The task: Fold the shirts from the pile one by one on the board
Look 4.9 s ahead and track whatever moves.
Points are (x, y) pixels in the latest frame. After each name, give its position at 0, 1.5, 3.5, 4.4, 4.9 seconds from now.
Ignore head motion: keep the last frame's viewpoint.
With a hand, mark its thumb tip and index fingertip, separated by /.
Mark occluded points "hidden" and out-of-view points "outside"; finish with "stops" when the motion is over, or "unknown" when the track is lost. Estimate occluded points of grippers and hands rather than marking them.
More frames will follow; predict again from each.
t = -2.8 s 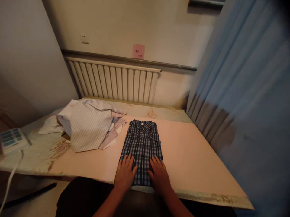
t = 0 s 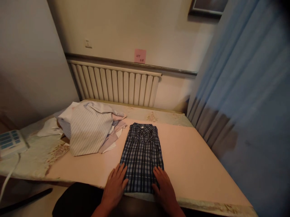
dark blue plaid shirt: (142, 157) (141, 156) (144, 150) (144, 157) (143, 157)
left hand: (126, 178)/(127, 167) (113, 175)/(126, 164) unknown
right hand: (154, 184)/(153, 170) (169, 177)/(159, 167) (162, 151)/(160, 151) (154, 158)/(151, 151) (148, 161)/(149, 153)

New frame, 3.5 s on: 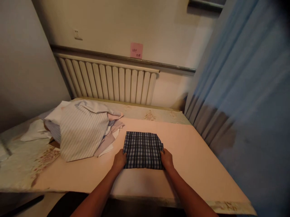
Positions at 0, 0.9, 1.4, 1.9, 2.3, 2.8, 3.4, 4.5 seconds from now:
dark blue plaid shirt: (143, 151) (143, 158) stops
right hand: (162, 151)/(160, 151) (154, 160)/(151, 152) (148, 163)/(149, 155) (151, 166)/(151, 157) (152, 168)/(151, 159) stops

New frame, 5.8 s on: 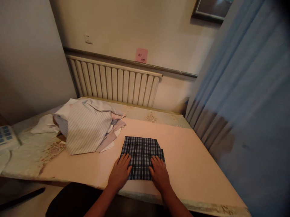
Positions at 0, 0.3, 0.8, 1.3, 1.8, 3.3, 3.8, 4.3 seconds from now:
dark blue plaid shirt: (142, 157) (142, 157) (142, 157) (142, 157) (140, 157) (159, 155) (141, 154) (145, 159)
left hand: (130, 166)/(132, 157) (130, 166)/(132, 157) (130, 166)/(132, 157) (122, 151)/(124, 148) (119, 146)/(121, 145) (120, 147)/(121, 145) (121, 143)/(126, 145) (126, 152)/(127, 146)
right hand: (152, 167)/(151, 159) (152, 167)/(151, 159) (152, 167)/(151, 159) (152, 167)/(150, 159) (132, 180)/(130, 168) (166, 151)/(163, 150) (134, 162)/(135, 153) (170, 162)/(171, 163)

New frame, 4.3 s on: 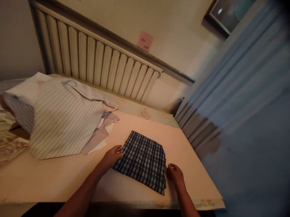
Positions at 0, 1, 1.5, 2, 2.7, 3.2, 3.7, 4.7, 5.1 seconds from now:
dark blue plaid shirt: (143, 160) (142, 160) (143, 160) (145, 162) (137, 164) (137, 163) (138, 165) stops
left hand: (124, 153)/(122, 146) (123, 158)/(125, 147) (124, 159)/(124, 147) (128, 158)/(125, 146) (132, 156)/(135, 146) (132, 161)/(132, 150) (132, 161)/(131, 150) (131, 151)/(131, 143) (132, 151)/(131, 142)
right hand: (169, 163)/(168, 164) (161, 164)/(161, 162) (163, 166)/(162, 158) (164, 164)/(164, 157) (148, 158)/(148, 147) (147, 156)/(146, 148) (153, 142)/(153, 143) (157, 142)/(156, 144) (157, 142)/(156, 144)

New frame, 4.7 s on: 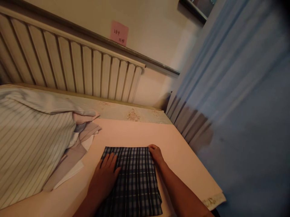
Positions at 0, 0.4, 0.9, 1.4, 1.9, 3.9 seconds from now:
left hand: (118, 167)/(117, 156) (118, 168)/(117, 156) (118, 168)/(116, 156) (118, 168)/(117, 157) (118, 168)/(117, 157) (113, 172)/(113, 161)
right hand: (149, 148)/(148, 150) (148, 148)/(148, 150) (145, 150)/(146, 150) (147, 151)/(147, 151) (147, 151)/(147, 151) (150, 179)/(150, 181)

